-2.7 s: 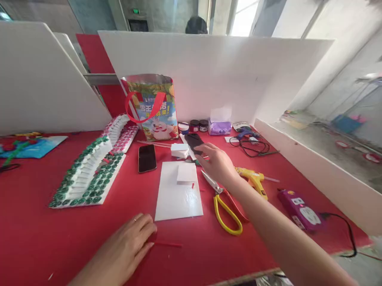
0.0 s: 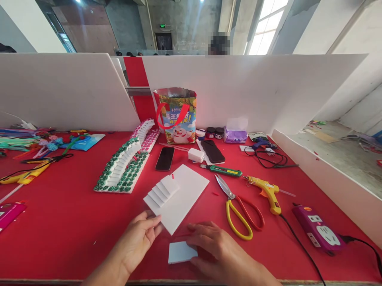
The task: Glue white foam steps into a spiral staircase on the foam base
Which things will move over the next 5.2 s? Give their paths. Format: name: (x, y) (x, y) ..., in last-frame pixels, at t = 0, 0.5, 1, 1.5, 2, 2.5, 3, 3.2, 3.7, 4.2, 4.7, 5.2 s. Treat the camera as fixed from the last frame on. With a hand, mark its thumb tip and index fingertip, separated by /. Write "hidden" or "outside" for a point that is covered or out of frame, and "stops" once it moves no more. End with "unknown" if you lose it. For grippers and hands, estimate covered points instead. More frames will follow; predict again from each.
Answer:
small white foam step piece: (182, 252) (213, 217) (205, 202) (208, 191) (222, 184) (196, 177) (195, 187) stops
white foam base with steps: (177, 197) (189, 195) (191, 195) (191, 195) (204, 198) stops
scissors with yellow and red handles: (233, 200) (233, 200) (233, 200) (233, 200) (249, 191) (246, 192) stops
left hand: (161, 216)/(161, 198) (182, 219)/(184, 207) (166, 236)/(173, 237) (169, 229)/(164, 224) (182, 224)/(184, 220) (176, 182)/(176, 186) (189, 180)/(185, 187) (190, 181)/(186, 186) stops
right hand: (192, 263)/(182, 247) (221, 227)/(215, 216) (212, 210)/(208, 205) (213, 197)/(211, 193) (226, 192)/(226, 187) (204, 182)/(202, 177) (202, 192)/(198, 186) (202, 192)/(198, 186) (201, 192)/(198, 186) stops

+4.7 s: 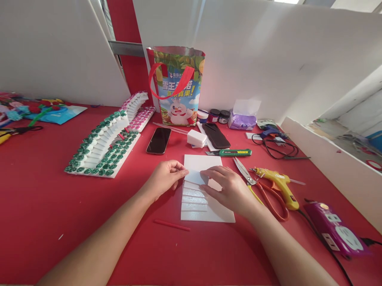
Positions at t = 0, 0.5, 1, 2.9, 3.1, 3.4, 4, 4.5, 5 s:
small white foam step piece: (196, 177) (196, 177) (207, 168) (187, 162) (186, 161) (188, 161) stops
yellow hot glue gun: (278, 180) (278, 180) (278, 180) (305, 155) (251, 152) (239, 163) (226, 172) (224, 173) (223, 173)
left hand: (191, 170)/(185, 173) (191, 170)/(185, 172) (197, 173)/(200, 157) (180, 162)/(194, 160) (179, 162)/(192, 160) (180, 162)/(193, 162) (182, 163)/(194, 162) (183, 162)/(193, 166) (182, 162)/(192, 166)
right hand: (202, 184)/(199, 176) (202, 184)/(199, 177) (215, 163)/(218, 179) (298, 170)/(276, 160) (249, 157)/(233, 167) (233, 168)/(224, 182) (221, 178)/(218, 195) (219, 179)/(219, 198) (217, 180)/(220, 201)

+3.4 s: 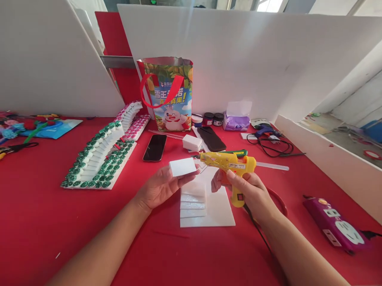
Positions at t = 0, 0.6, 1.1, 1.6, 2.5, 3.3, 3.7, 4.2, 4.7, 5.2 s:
yellow hot glue gun: (233, 165) (220, 175) (218, 176) (217, 176) (218, 174) stops
right hand: (226, 170)/(218, 185) (215, 181)/(214, 199) (213, 182)/(216, 202) (211, 184)/(216, 204) (211, 182)/(217, 202) stops

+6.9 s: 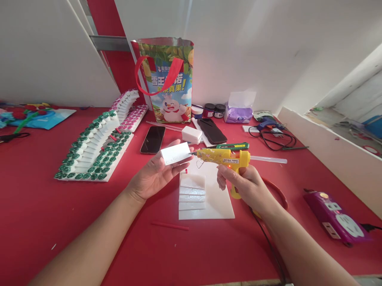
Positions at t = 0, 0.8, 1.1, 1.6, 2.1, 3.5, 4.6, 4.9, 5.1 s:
small white foam step piece: (176, 153) (185, 161) (186, 162) (185, 162) (185, 161) (178, 156) (182, 161) (187, 164) (191, 162)
yellow hot glue gun: (227, 160) (224, 167) (221, 168) (220, 167) (221, 167) (226, 160) (284, 165) stops
left hand: (166, 156)/(177, 135) (175, 161)/(190, 149) (176, 161)/(191, 152) (176, 161)/(190, 151) (176, 161)/(189, 149) (167, 156)/(181, 141) (171, 161)/(183, 146) (182, 169)/(189, 151) (191, 172)/(190, 147)
right hand: (218, 165)/(226, 189) (216, 175)/(220, 193) (213, 176)/(220, 193) (211, 175)/(220, 193) (212, 175)/(221, 193) (216, 166)/(226, 187) (270, 168)/(281, 177) (273, 178)/(283, 180) (285, 195)/(293, 186)

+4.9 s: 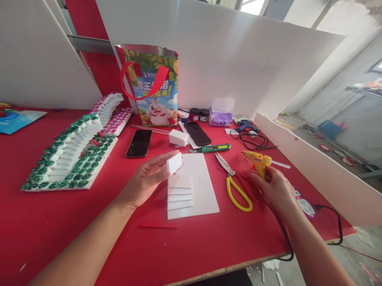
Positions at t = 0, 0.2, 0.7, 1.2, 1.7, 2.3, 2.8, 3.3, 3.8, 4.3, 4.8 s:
small white foam step piece: (174, 164) (178, 162) (177, 168) (186, 171) (183, 176) stops
left hand: (170, 168)/(176, 152) (178, 171)/(177, 148) (186, 176)/(167, 144) (169, 165)/(168, 174) (172, 167)/(165, 186) (178, 170)/(166, 184) stops
right hand: (250, 173)/(259, 174) (258, 186)/(265, 178) (190, 175)/(186, 169) (194, 177)/(197, 168) (191, 183)/(193, 173) (188, 183)/(191, 174) (188, 184)/(190, 173) (189, 183)/(191, 174) (188, 182)/(191, 173) (188, 183)/(191, 174) (189, 175)/(199, 185)

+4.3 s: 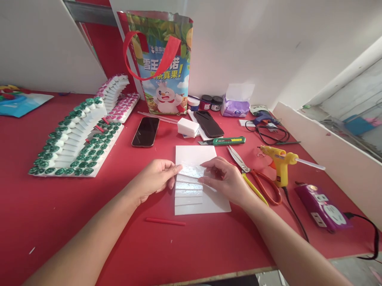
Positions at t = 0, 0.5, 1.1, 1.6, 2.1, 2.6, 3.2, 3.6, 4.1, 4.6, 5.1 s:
right hand: (198, 179)/(201, 169) (199, 170)/(210, 182) (194, 173)/(207, 183) (196, 172)/(207, 182) (196, 172)/(206, 184) (196, 171)/(206, 185) (197, 168)/(207, 185) (196, 170)/(206, 183) (194, 173)/(205, 183) stops

